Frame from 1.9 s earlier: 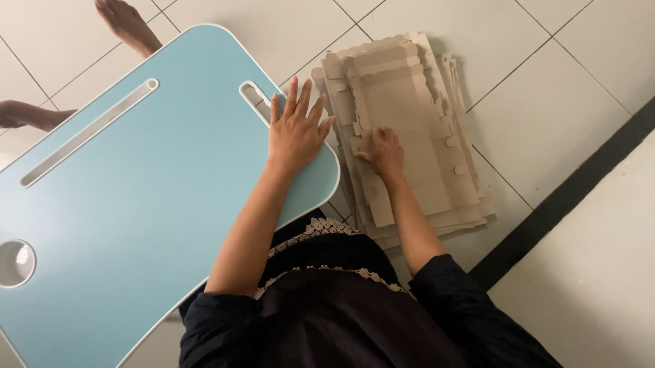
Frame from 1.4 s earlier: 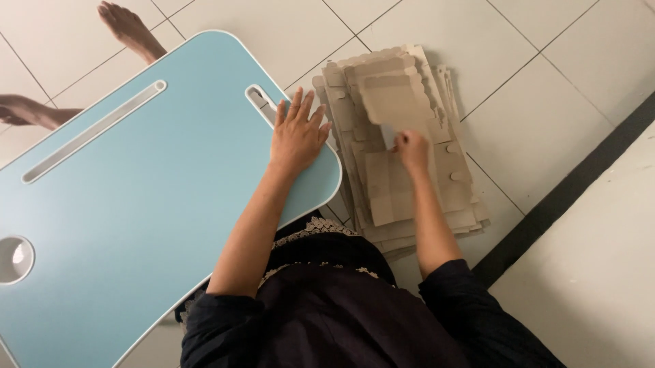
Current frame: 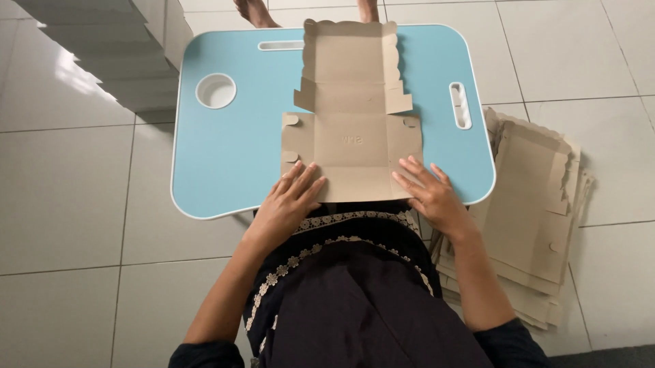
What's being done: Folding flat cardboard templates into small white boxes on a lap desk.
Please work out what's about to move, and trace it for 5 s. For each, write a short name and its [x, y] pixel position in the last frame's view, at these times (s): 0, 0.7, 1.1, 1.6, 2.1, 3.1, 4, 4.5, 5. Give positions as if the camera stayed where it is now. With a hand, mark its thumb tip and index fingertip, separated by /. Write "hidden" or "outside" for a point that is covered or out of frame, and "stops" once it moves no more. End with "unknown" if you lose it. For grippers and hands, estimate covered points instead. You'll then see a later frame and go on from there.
cardboard box template, brown inside and white outside: [351, 114] [358, 108] [360, 100] [359, 102] [358, 130] [356, 129] [343, 146] [339, 147] [347, 122]
left hand: [320, 206]/[326, 178] [322, 136]/[325, 126] [367, 189]/[369, 148] [354, 196]/[352, 148] [297, 188]/[317, 172] [305, 159]/[288, 101] [272, 183]/[234, 141] [278, 194]/[298, 172] [285, 167]/[277, 139]
right hand: [404, 201]/[393, 177] [404, 144]/[416, 116] [360, 181]/[367, 149] [366, 183]/[378, 148] [426, 191]/[420, 188] [420, 112]/[425, 105] [413, 197]/[410, 198] [406, 204]/[390, 193] [399, 131]/[395, 105]

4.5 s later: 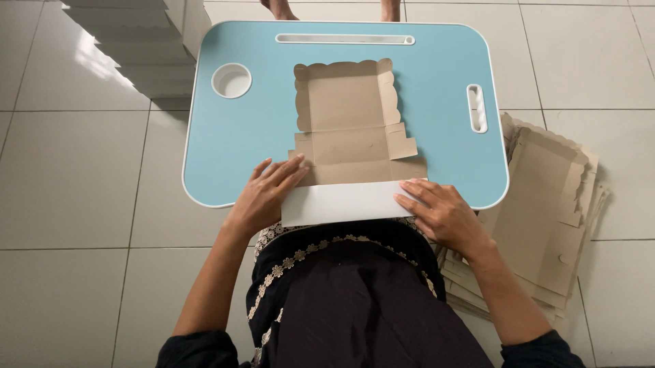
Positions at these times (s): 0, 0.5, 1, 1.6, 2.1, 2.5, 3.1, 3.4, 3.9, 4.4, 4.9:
cardboard box template, brown inside and white outside: [350, 148] [358, 122] [357, 115] [357, 114] [355, 118] [355, 117] [360, 116] stops
left hand: [285, 192]/[306, 171] [293, 165]/[287, 137] [332, 141]/[332, 105] [377, 144]/[374, 115] [314, 92]/[315, 87] [361, 101]/[357, 76] [339, 95]/[332, 69] [365, 104]/[356, 79] [363, 105]/[359, 79] [369, 138]/[366, 108] [356, 101]/[347, 76]
right hand: [414, 209]/[398, 198] [410, 135]/[408, 109] [397, 119]/[425, 100] [398, 73]/[398, 53] [371, 78]/[383, 86] [374, 80]/[383, 87] [372, 88]/[390, 68] [367, 95]/[375, 70] [364, 125]/[370, 96] [371, 96]/[380, 69] [363, 121]/[358, 94]

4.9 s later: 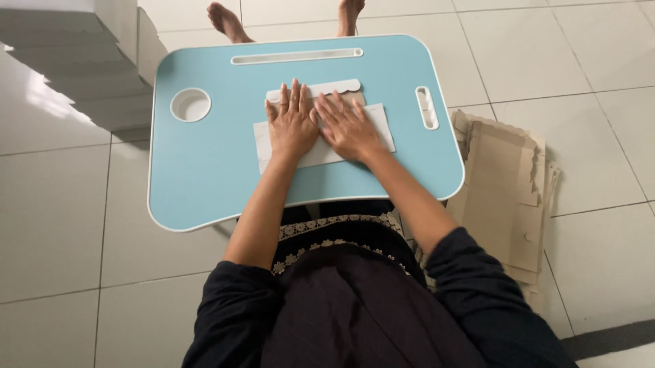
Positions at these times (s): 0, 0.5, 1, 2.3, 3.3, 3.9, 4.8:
left hand: [315, 111]/[303, 88] [329, 140]/[324, 112] [314, 149]/[306, 120] [313, 188]/[300, 182] [287, 192]/[288, 200] [349, 200]/[335, 164] [354, 210]/[338, 168]
right hand: [324, 129]/[315, 104] [331, 123]/[336, 95] [324, 137]/[321, 109] [343, 190]/[337, 167] [378, 180]/[373, 184] [355, 192]/[346, 188] [371, 102]/[380, 78]

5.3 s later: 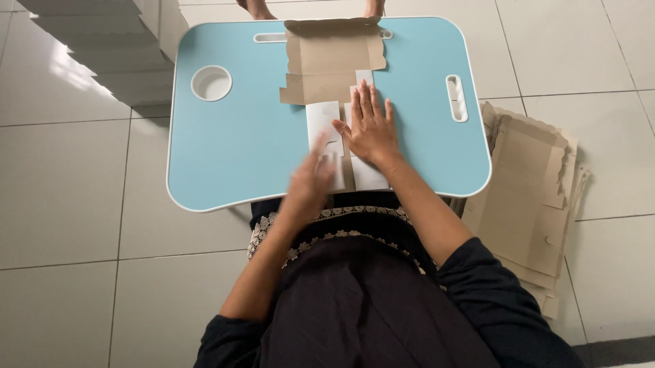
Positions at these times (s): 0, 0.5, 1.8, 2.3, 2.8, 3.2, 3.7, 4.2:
cardboard box template, brown inside and white outside: [342, 105] [341, 108] [339, 125] [340, 124] [339, 123] [341, 122] [343, 123] [346, 115]
left hand: [332, 173]/[323, 135] [326, 128]/[326, 103] [345, 95]/[339, 70] [344, 93]/[338, 68] [271, 71]/[269, 37] [299, 47]/[303, 20] [318, 58]/[314, 30] [296, 36]/[282, 7]
right hand: [333, 121]/[355, 91] [332, 122]/[354, 94] [348, 60]/[356, 40] [387, 52]/[382, 40] [346, 56]/[364, 32] [345, 57]/[360, 30] [344, 56]/[359, 32] [392, 50]/[395, 28]

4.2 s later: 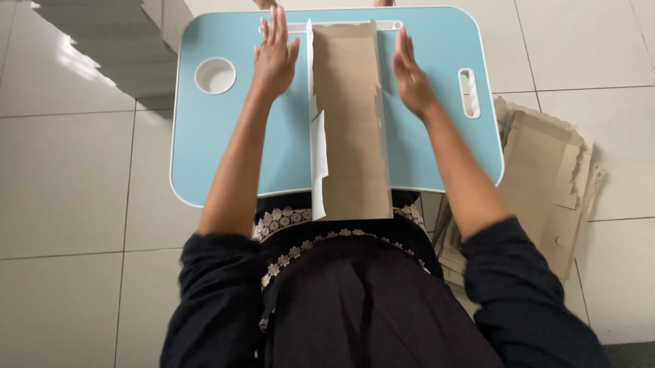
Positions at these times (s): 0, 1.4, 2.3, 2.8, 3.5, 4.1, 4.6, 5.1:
cardboard box template, brown inside and white outside: [348, 121] [344, 118] [344, 110] [344, 112] [334, 106] [336, 102] [348, 105] [353, 106]
left hand: [296, 39]/[282, 9] [341, 198]/[331, 168] [327, 158]/[328, 156] [314, 141]/[318, 127] [354, 161]/[354, 154] [364, 167]/[369, 161] [320, 150]/[323, 127] [320, 155]/[317, 136]
right hand: [396, 54]/[399, 30] [352, 217]/[373, 164] [378, 156]/[376, 148] [389, 137]/[402, 161] [376, 153]/[377, 131] [367, 146]/[363, 140] [397, 125]/[400, 119] [340, 169]/[344, 155]

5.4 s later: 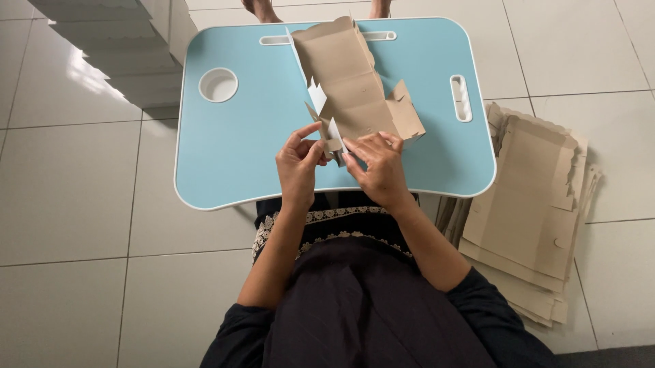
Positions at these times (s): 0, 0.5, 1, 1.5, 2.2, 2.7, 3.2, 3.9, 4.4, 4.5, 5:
cardboard box template, brown inside and white outside: [352, 97] [342, 96] [340, 96] [330, 89] [330, 90] [328, 102] [331, 94] [353, 96] stops
left hand: [323, 143]/[319, 124] [312, 131]/[305, 110] [364, 71]/[367, 74] [361, 105]/[363, 94] [359, 112]/[366, 106] [370, 106]/[363, 121] [295, 97]/[293, 97] [310, 119]/[305, 126] [299, 118]/[303, 115] [299, 118]/[303, 118] [307, 114]/[304, 119]
right hand: [341, 155]/[341, 140] [344, 150]/[344, 141] [379, 110]/[387, 124] [388, 103]/[383, 111] [383, 103]/[380, 116] [372, 102]/[375, 104] [376, 61]/[375, 80] [305, 108]/[311, 105] [318, 104]/[318, 103] [318, 106]/[317, 105] [311, 115]/[313, 110]

